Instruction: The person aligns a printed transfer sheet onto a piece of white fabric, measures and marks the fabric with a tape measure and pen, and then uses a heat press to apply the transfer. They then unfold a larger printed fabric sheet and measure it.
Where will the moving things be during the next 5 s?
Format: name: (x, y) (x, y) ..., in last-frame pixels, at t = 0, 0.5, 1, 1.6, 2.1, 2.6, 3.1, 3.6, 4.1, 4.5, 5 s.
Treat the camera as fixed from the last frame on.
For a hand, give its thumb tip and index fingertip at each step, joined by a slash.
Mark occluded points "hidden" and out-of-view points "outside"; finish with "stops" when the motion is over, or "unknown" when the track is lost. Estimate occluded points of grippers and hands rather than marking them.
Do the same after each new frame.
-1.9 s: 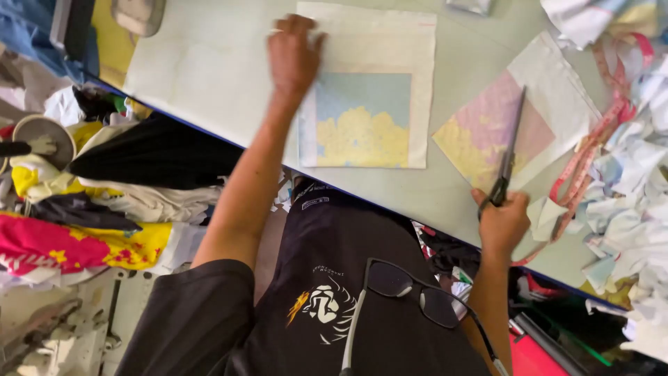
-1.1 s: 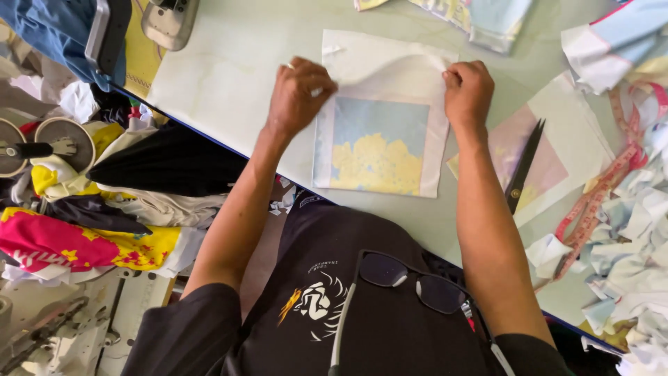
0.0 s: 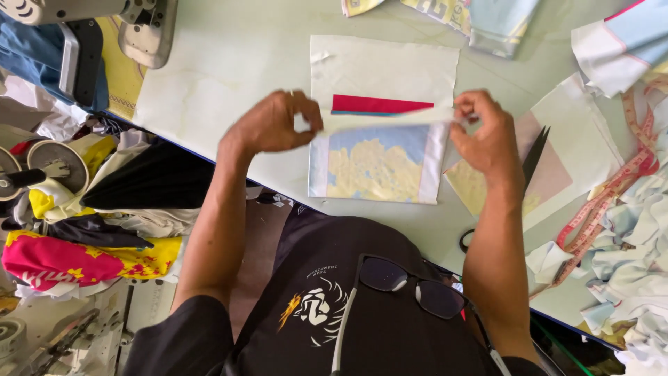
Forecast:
blue and yellow printed fabric: (380, 131) (381, 129) (381, 120) (381, 116) (383, 118) (313, 82) (295, 79) (305, 79) (305, 79) (301, 72) (304, 81)
black tailor scissors: (530, 167) (530, 167) (530, 167) (530, 167) (530, 167) (530, 167) (530, 167) (530, 167) (530, 167) (506, 203) (446, 220)
left hand: (313, 138)/(318, 132) (311, 74)/(322, 69) (314, 55)/(322, 45) (379, 141)/(383, 99) (382, 141)/(384, 99) (315, 108)/(302, 61) (298, 104)/(291, 60) (317, 101)/(317, 55) (259, 95)/(246, 62) (309, 119)/(317, 88) (262, 101)/(258, 73)
right hand: (450, 126)/(456, 106) (460, 94)/(460, 89) (459, 73)/(459, 71) (370, 143)/(380, 121) (389, 130)/(403, 106) (398, 172)/(405, 162) (394, 179)/(397, 175) (402, 190)/(403, 190) (403, 191)/(404, 190) (478, 243)/(483, 235) (422, 267)/(430, 260)

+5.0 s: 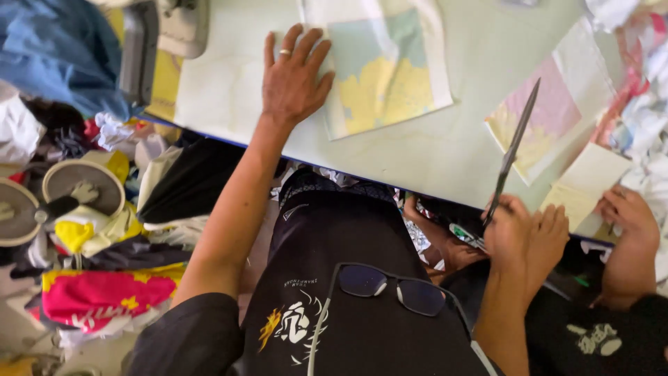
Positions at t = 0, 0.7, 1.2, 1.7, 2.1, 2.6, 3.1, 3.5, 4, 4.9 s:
blue and yellow printed fabric: (378, 44) (368, 46) (373, 52) (373, 49) (371, 47) (367, 48) (362, 49) (367, 43) (397, 50) (375, 52)
black tailor scissors: (509, 159) (366, 166) (361, 166) (354, 144) (348, 126) (336, 88) (325, 62) (324, 46) (396, 68) (478, 29)
white fabric strip: hidden hidden hidden hidden hidden hidden hidden (308, 61) (363, 103) (332, 30)
left hand: (332, 73)/(326, 43) (336, 152)/(334, 145) (337, 154)/(338, 147) (338, 154)/(335, 150) (337, 153)/(334, 151) (336, 152)/(333, 151) (334, 152)/(331, 152) (327, 147)/(326, 148) (324, 135)/(318, 124) (291, 87)/(285, 64)
right hand: (489, 207)/(495, 200) (370, 214)/(373, 203) (363, 202)/(372, 204) (349, 178)/(365, 189) (344, 157)/(357, 171) (335, 117)/(345, 137) (316, 88)/(336, 110) (313, 64)/(333, 89) (401, 106)/(402, 126) (436, 69)/(459, 84)

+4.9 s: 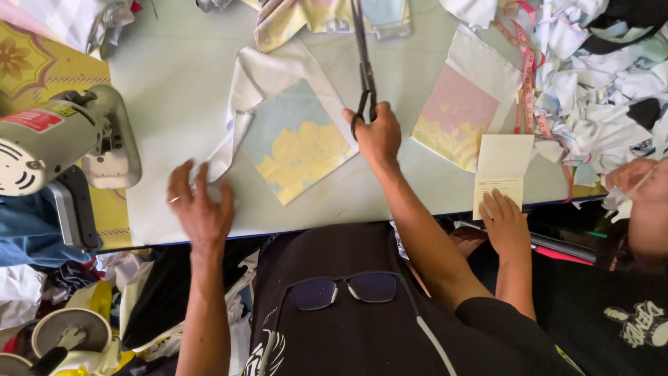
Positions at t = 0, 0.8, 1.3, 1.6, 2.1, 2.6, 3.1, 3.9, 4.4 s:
silver pen: (639, 184) (639, 184) (639, 184) (639, 184) (549, 167) (513, 173) (542, 169) (548, 201) (548, 199)
small receipt pad: (502, 175) (502, 175) (502, 175) (502, 175) (502, 175) (507, 170) (518, 161) (514, 165) (514, 165)
left hand: (221, 178)/(207, 163) (256, 173)/(224, 149) (246, 176)/(222, 149) (247, 173)/(223, 149) (251, 172)/(226, 149) stops
right hand: (344, 115)/(370, 119) (353, 110)/(365, 90) (370, 108)/(375, 92) (411, 154)/(415, 150) (524, 165)/(537, 165) (491, 177)/(522, 167) (549, 159)/(541, 162) (518, 187)/(520, 184) (515, 187)/(518, 183)

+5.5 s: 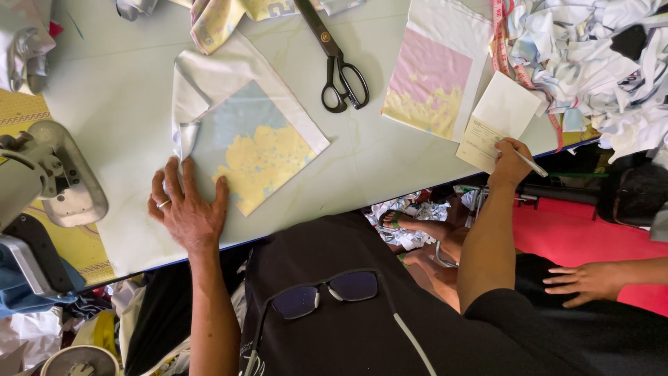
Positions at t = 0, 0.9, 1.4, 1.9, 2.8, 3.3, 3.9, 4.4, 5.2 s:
blue and yellow printed fabric: (246, 121) (246, 121) (246, 121) (246, 121) (246, 121) (246, 121) (243, 119) (244, 121) (243, 138)
white fabric strip: (184, 134) (184, 134) (184, 134) (184, 134) (184, 134) (184, 134) (160, 159) (156, 198) (156, 198)
silver pen: (526, 160) (527, 161) (527, 161) (525, 162) (550, 135) (538, 114) (531, 109) stops
left hand: (221, 179)/(188, 161) (221, 179)/(188, 160) (222, 179)/(189, 160) (222, 178)/(189, 160) (222, 178)/(187, 160) (224, 177)/(188, 158) (179, 182)/(147, 171) (285, 166)/(269, 146) (301, 171)/(279, 147)
right hand: (498, 144)/(503, 139) (500, 145)/(504, 141) (500, 146)/(505, 141) (501, 147)/(506, 141) (540, 149)/(542, 144) (528, 134)/(536, 128) (311, 154)/(318, 136) (383, 91)/(383, 83) (414, 69)/(434, 48)

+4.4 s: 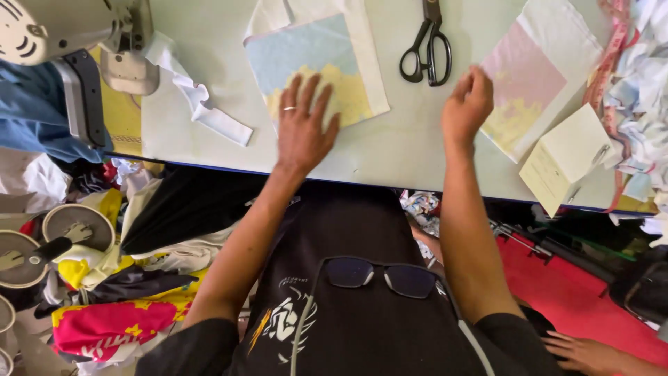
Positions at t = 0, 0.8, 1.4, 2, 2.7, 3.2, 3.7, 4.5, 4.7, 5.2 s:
blue and yellow printed fabric: (311, 54) (305, 70) (273, 84) (269, 89) (269, 92) (274, 121) (403, 74) (413, 53) outside (377, 39)
pink and yellow printed fabric: (534, 78) (535, 65) (400, 79) (390, 77) (402, 119) stops
left hand: (334, 114)/(329, 86) (348, 126)/(338, 92) (311, 113)/(281, 81) (369, 44)/(371, 30) (256, 161)/(244, 173) (259, 184)/(237, 161) (345, 67)/(345, 42) (367, 11)/outside outside (346, 114)/(345, 102)
right hand: (460, 76)/(464, 68) (498, 67)/(528, 52) (352, 101)/(371, 68) (411, 122)/(423, 101) (339, 145)/(337, 131) (341, 159)/(346, 138) (496, 69)/(502, 62) outside outside (441, 96)/(447, 92)

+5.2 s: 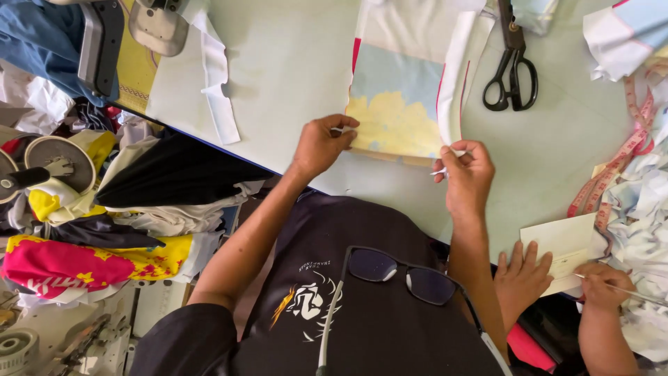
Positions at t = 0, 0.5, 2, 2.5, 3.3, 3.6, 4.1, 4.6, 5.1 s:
blue and yellow printed fabric: (405, 75) (406, 80) (418, 77) (415, 80) stops
left hand: (353, 137)/(356, 125) (350, 138)/(346, 116) (357, 137)/(354, 121) (348, 143)/(345, 128) (344, 149)/(343, 131) (347, 134)/(346, 118) (363, 61)/(360, 54) (374, 28)/(368, 35) (370, 27)/(362, 31)
right hand: (448, 149)/(455, 148) (456, 156)/(467, 152) (471, 154)/(474, 149) (457, 161)/(461, 156) (451, 170)/(460, 157) (447, 168)/(455, 157) (448, 165)/(454, 157) (447, 166)/(455, 156) (442, 167)/(453, 155)

